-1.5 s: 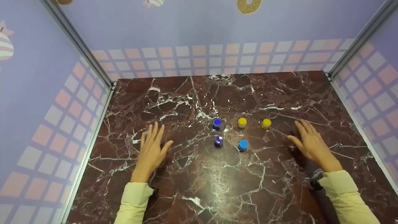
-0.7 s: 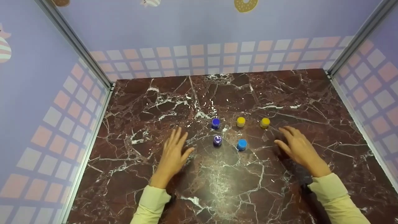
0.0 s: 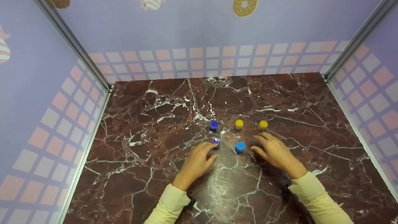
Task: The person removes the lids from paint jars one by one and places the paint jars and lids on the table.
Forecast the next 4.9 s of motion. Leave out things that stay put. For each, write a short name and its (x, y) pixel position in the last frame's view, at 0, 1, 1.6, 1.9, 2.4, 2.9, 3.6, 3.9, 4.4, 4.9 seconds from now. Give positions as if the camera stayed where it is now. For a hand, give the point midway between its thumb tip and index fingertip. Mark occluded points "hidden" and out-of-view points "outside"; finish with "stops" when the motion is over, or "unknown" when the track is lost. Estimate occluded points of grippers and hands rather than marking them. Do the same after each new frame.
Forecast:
light blue paint jar: (240, 149) (239, 149) (236, 155) (232, 160) (222, 165) (213, 166) stops
light blue jar lid: (240, 146) (239, 146) (236, 152) (232, 157) (222, 163) (214, 165) stops
left hand: (215, 148) (231, 151) (227, 153) (224, 156) (218, 162) (211, 164) (208, 164) (207, 164) (210, 164) (211, 164)
right hand: (250, 139) (235, 143) (232, 149) (229, 155) (220, 162) (214, 161) (209, 162) (209, 161) (209, 162) (209, 165)

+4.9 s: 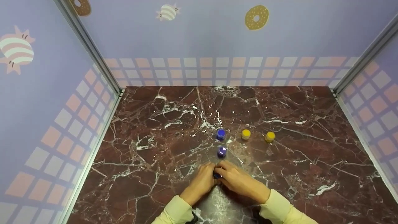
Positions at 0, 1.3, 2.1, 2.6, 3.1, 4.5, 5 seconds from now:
right hand: (214, 173) (217, 163) (215, 171) (215, 172) (214, 174) (216, 163) (216, 171)

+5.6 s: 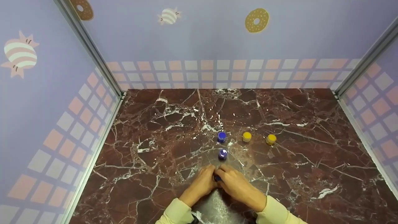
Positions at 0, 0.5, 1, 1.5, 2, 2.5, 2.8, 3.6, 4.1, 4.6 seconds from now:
right hand: (216, 175) (216, 176) (217, 178) (216, 173) (220, 164) (215, 172) (216, 173) (215, 177) stops

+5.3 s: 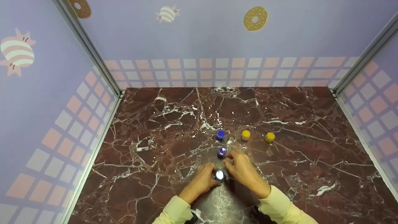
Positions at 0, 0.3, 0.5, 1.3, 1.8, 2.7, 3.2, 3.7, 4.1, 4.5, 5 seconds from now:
right hand: (223, 157) (220, 163) (217, 167) (215, 172) (214, 173) (215, 177) (220, 165) (228, 158) (219, 165) (216, 170) (215, 172)

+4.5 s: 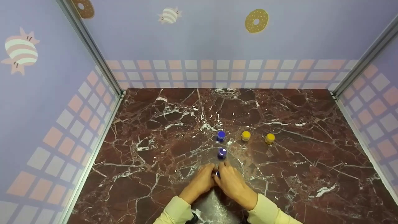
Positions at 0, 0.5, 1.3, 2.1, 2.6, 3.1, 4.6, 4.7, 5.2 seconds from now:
right hand: (216, 170) (215, 172) (214, 173) (215, 178) (221, 164) (219, 160) (214, 173) stops

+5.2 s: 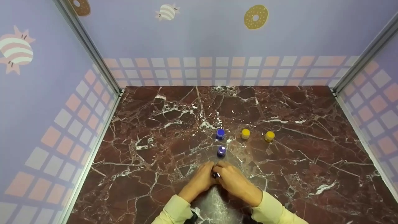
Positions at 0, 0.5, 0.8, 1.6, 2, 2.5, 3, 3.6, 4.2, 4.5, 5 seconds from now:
light blue paint jar: (215, 175) (216, 176) (217, 176) (219, 175) (219, 174) (209, 171) (190, 161) (180, 148) (174, 136) stops
light blue jar lid: (216, 174) (216, 175) (218, 175) (227, 171) (229, 171) (227, 173) (226, 174) (224, 175) (220, 171) (218, 169) (213, 170)
left hand: (217, 174) (216, 174) (217, 174) (217, 174) (218, 173) (208, 169) (190, 158) (180, 145) (173, 134) stops
right hand: (214, 172) (215, 172) (215, 171) (225, 169) (226, 170) (224, 172) (223, 172) (221, 173) (218, 169) (215, 166) (209, 168)

